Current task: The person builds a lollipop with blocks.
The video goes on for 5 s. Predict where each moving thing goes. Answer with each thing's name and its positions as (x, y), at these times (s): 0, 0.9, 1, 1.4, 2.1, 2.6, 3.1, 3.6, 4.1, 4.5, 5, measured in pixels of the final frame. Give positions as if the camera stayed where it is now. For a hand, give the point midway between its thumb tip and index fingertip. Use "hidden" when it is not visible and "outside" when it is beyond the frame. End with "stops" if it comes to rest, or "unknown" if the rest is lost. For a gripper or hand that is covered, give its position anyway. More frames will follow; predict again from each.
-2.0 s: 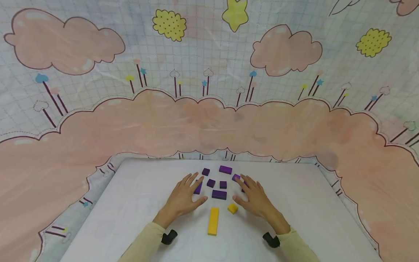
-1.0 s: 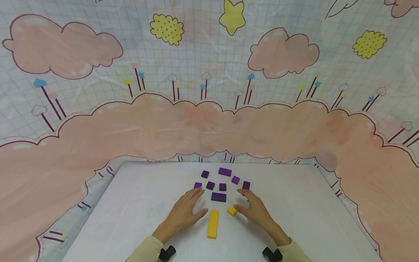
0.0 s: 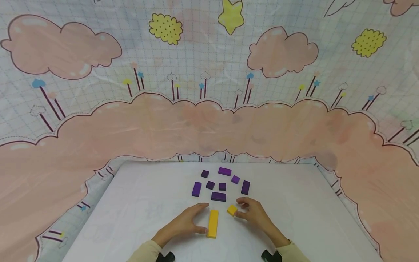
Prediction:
long yellow block: (213, 223) (213, 224) (213, 224) (214, 224) (214, 225) (218, 227) (222, 232) stops
small yellow square block: (232, 210) (232, 210) (232, 209) (233, 209) (233, 206) (230, 203) (228, 204) (224, 207) (224, 209) stops
left hand: (205, 217) (207, 223) (208, 223) (208, 224) (209, 224) (213, 227) (217, 232) stops
right hand: (230, 208) (228, 211) (228, 210) (229, 210) (229, 207) (226, 204) (224, 205) (220, 207) stops

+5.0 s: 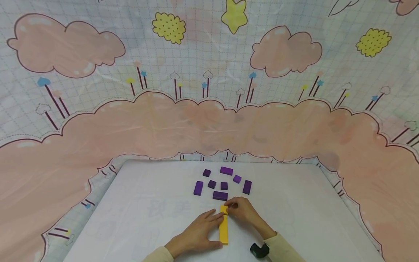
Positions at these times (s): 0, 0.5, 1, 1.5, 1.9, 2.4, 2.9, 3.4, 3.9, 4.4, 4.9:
right hand: (221, 207) (220, 208) (220, 208) (219, 208) (220, 208) (217, 209) (217, 208) (223, 199) stops

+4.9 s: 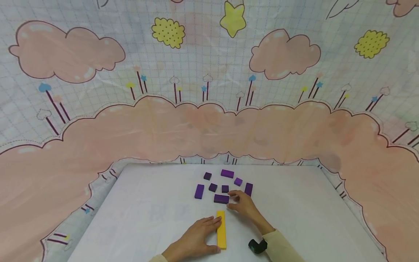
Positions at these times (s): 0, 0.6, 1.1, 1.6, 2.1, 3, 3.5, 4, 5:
purple rectangular block: (221, 199) (221, 199) (221, 199) (222, 200) (222, 201) (220, 206) stops
right hand: (223, 200) (222, 200) (222, 200) (222, 200) (223, 202) (220, 207) (221, 208) (220, 207) (226, 196)

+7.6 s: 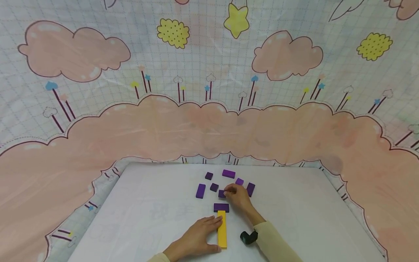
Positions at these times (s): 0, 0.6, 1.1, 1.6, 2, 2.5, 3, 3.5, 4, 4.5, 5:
small purple square block: (222, 194) (219, 197) (218, 198) (217, 200) stops
right hand: (221, 192) (217, 194) (216, 195) (215, 197) (214, 197) (214, 197) (215, 197) (217, 193) (215, 187) (213, 184) (212, 184)

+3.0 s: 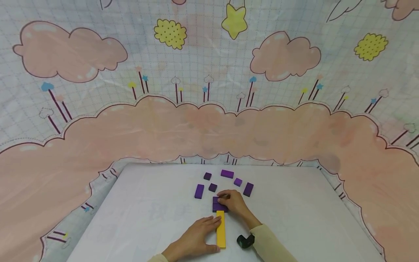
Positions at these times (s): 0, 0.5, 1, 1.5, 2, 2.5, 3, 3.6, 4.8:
right hand: (213, 197) (215, 194) (214, 187) (211, 185) (211, 184) (209, 185) stops

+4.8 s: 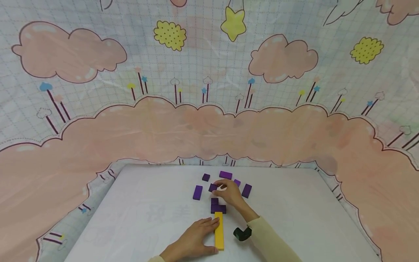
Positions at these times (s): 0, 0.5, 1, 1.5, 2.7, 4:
small purple square block: (213, 188) (217, 192) (220, 195) (222, 197) (221, 202) (222, 200)
right hand: (209, 188) (213, 191) (216, 194) (218, 196) (217, 201) (221, 194)

